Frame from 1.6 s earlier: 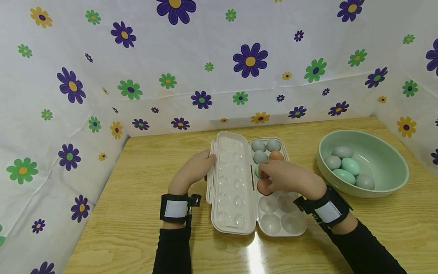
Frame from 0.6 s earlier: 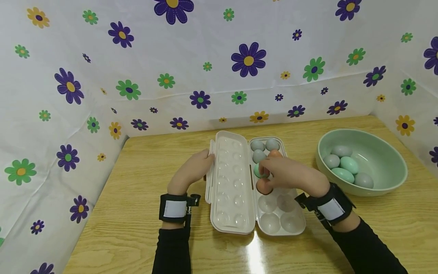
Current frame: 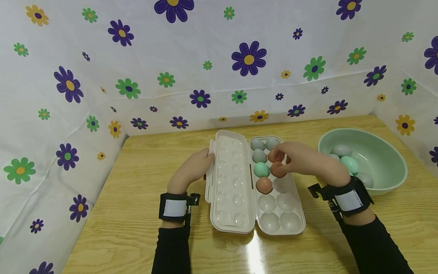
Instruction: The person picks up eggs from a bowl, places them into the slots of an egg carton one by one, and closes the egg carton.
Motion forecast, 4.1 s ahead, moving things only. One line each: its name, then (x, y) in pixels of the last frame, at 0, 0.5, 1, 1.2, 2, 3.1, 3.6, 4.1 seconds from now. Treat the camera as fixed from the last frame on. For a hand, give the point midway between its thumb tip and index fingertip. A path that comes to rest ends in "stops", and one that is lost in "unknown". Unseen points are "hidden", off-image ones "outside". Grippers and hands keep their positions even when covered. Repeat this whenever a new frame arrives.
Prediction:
right hand: (266, 164) (285, 151) (304, 143) (313, 142) (329, 149) unknown

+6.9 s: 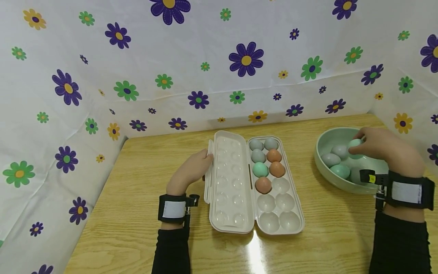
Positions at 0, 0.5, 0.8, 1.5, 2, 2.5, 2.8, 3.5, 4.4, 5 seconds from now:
mint green egg: (357, 148) (351, 148) (348, 148) (332, 150) (317, 155) (304, 161) (295, 166) (283, 177) (280, 183) (280, 184)
right hand: (337, 146) (332, 146) (329, 146) (313, 148) (299, 154) (286, 161) (280, 166) (270, 173) (268, 178) (267, 177)

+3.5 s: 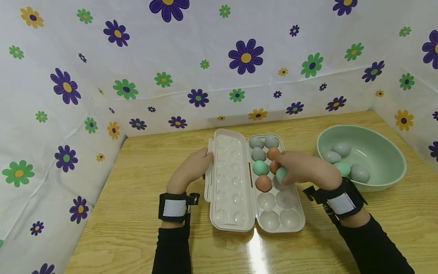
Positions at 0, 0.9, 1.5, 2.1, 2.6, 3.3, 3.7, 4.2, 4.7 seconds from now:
right hand: (270, 171) (268, 176) (267, 175) (277, 161) (302, 148) (318, 144) (320, 139) (328, 138) (324, 146)

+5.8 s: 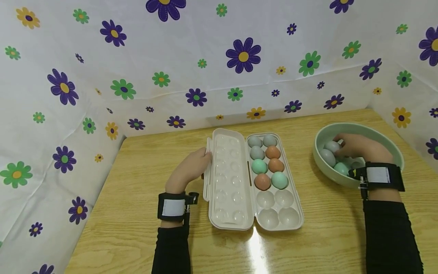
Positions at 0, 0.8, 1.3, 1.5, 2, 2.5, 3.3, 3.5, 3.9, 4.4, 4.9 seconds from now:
gray egg: (333, 148) (337, 146) (340, 144) (339, 142) (335, 136) (317, 145) (290, 170) (288, 172) (283, 179) (273, 191) (268, 197)
right hand: (318, 149) (321, 149) (324, 147) (323, 144) (319, 138) (303, 146) (278, 169) (277, 171) (275, 177) (265, 188) (262, 193)

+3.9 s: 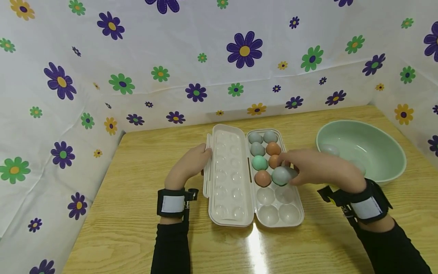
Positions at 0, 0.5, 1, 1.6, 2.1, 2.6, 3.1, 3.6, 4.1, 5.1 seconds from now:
gray egg: (283, 176) (273, 188) (268, 194) stops
right hand: (275, 174) (265, 185) (262, 190) (259, 191) (257, 192) (258, 191) (259, 189) (271, 170) (300, 146) (328, 134)

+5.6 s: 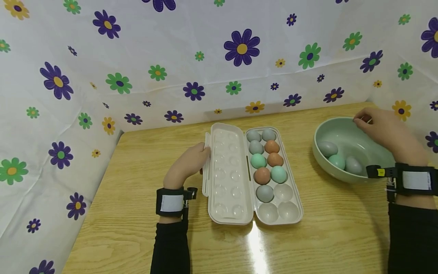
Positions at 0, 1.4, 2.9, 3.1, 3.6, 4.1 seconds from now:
gray egg: (328, 148) (327, 148) (331, 148) (331, 148) (327, 151) (309, 165)
right hand: (337, 121) (309, 148) (314, 148) (315, 148) (311, 151) (294, 165)

